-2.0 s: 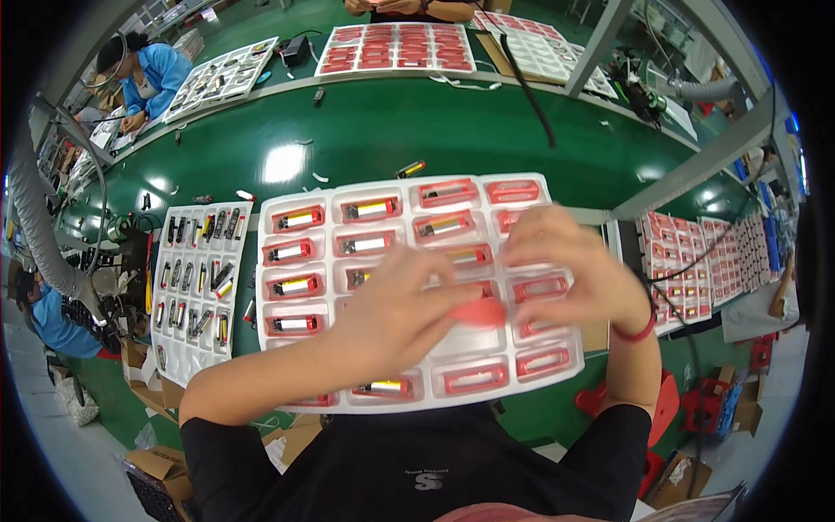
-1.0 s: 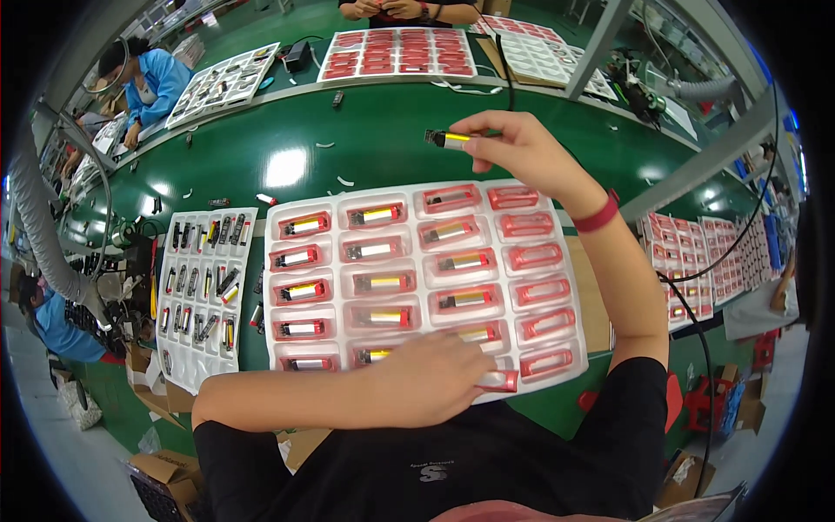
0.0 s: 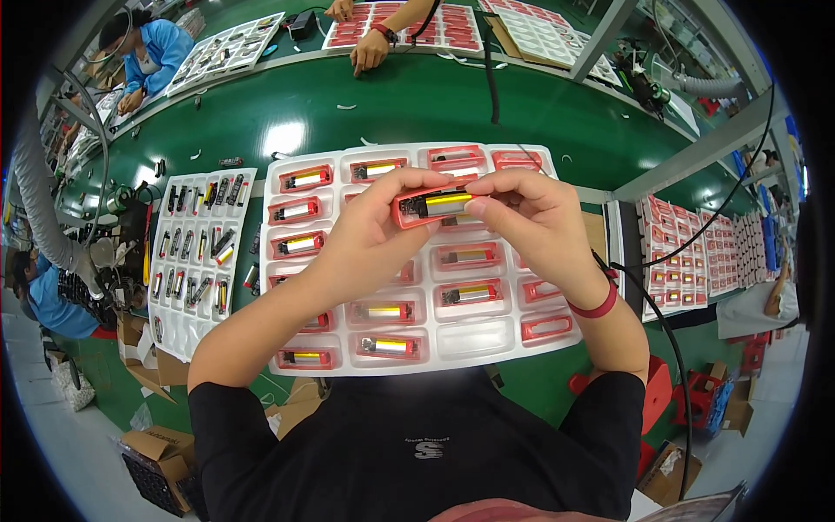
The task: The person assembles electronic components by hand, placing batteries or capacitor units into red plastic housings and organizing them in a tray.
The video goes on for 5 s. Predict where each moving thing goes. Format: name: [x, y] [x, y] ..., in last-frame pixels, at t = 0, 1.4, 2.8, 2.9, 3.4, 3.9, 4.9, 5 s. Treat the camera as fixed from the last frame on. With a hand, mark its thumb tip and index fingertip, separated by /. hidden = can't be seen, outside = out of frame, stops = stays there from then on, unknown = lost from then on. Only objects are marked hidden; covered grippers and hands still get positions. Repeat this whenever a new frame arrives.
red plastic housing: [431, 205] [435, 194] [477, 341] [480, 354] [467, 329] [473, 333] stops
battery unit with circuit board: [438, 204] [435, 199] [473, 338] [476, 351] [468, 328] stops
red plastic housing: [517, 161] [517, 161] [517, 161] [517, 161] [517, 161] [535, 154] [438, 182] [441, 178]
battery unit with circuit board: [231, 162] [231, 162] [278, 142] [288, 152] [428, 118] [589, 146] [489, 176] [483, 175]
left hand: [427, 230]/[443, 181] [439, 211]/[447, 175] [271, 149]/[279, 137] [285, 158]/[288, 149] [402, 129]/[411, 110] [530, 150]/[529, 143] [460, 196]/[473, 165] [455, 198]/[470, 161]
right hand: [474, 211]/[467, 187] [467, 191]/[460, 166] [506, 331]/[502, 317] [507, 335]/[502, 321] [507, 310]/[502, 297] [597, 157]/[592, 143] [517, 175]/[507, 165] [511, 178]/[499, 168]

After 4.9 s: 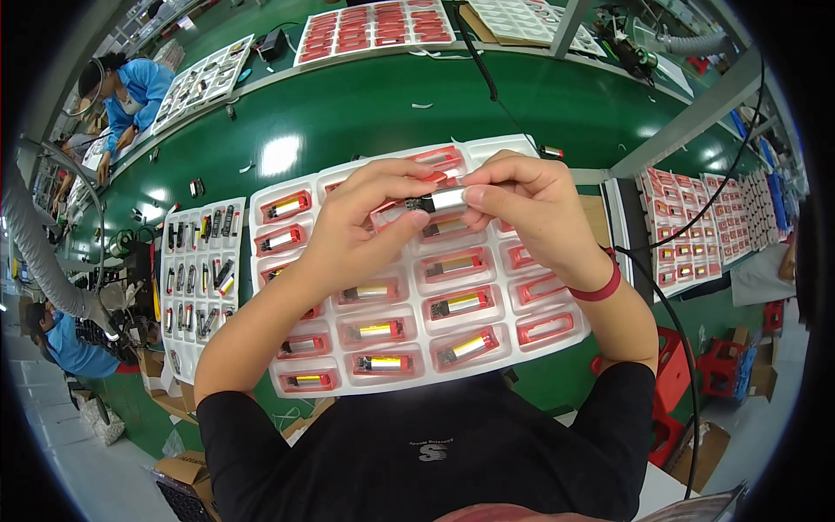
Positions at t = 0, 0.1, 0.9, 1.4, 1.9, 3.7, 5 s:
red plastic housing: [395, 209] [399, 203] [431, 189] [478, 181] [515, 153] [501, 161] [501, 161]
battery unit with circuit board: [441, 200] [434, 200] [434, 194] [484, 169] [515, 154] hidden hidden
red plastic housing: [515, 182] [515, 182] [515, 182] [515, 182] [515, 182] [382, 207] [407, 178]
battery unit with circuit board: [553, 151] [553, 151] [553, 151] [553, 151] [553, 151] [441, 197] [409, 188]
left hand: [419, 221]/[429, 186] [415, 224]/[425, 181] [430, 213]/[448, 174] [454, 184]/[474, 157] [500, 142]/[498, 137] [408, 211]/[414, 180] [388, 203]/[416, 169]
right hand: [477, 190]/[466, 179] [471, 194]/[459, 183] [463, 190]/[463, 157] [505, 188]/[499, 162] [576, 144]/[570, 133] [475, 189]/[462, 179] [435, 194]/[431, 172]

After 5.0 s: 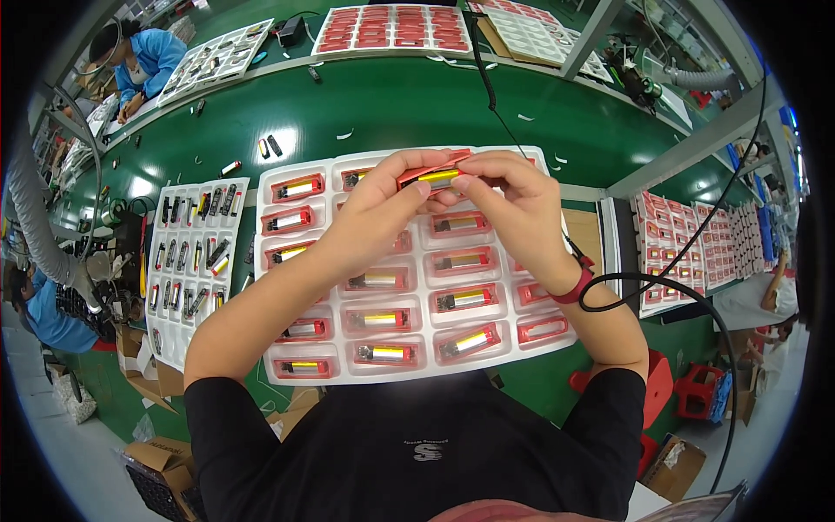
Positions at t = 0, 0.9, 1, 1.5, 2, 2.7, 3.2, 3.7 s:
red plastic housing: [432, 170] [515, 182] [522, 196] [519, 199] [528, 202] stops
battery unit with circuit board: [437, 177] [513, 182] [521, 196] [518, 198] [527, 202] stops
bunch of battery units: [269, 146] [269, 146] [269, 146] [269, 146] [228, 163] [185, 269] [169, 345] hidden
left hand: [422, 186]/[448, 159] [293, 124]/[303, 114] [278, 137]/[291, 122] [270, 154]/[271, 126] [286, 144]/[274, 144] [281, 166]/[273, 157] [226, 335]/[224, 324] [279, 285]/[265, 201]
right hand: [466, 183]/[463, 163] [538, 171]/[533, 165] [542, 176]/[536, 170] [535, 181]/[531, 175] [540, 185]/[538, 188] [479, 266]/[483, 274] [463, 228]/[463, 231] [463, 256]/[451, 221]

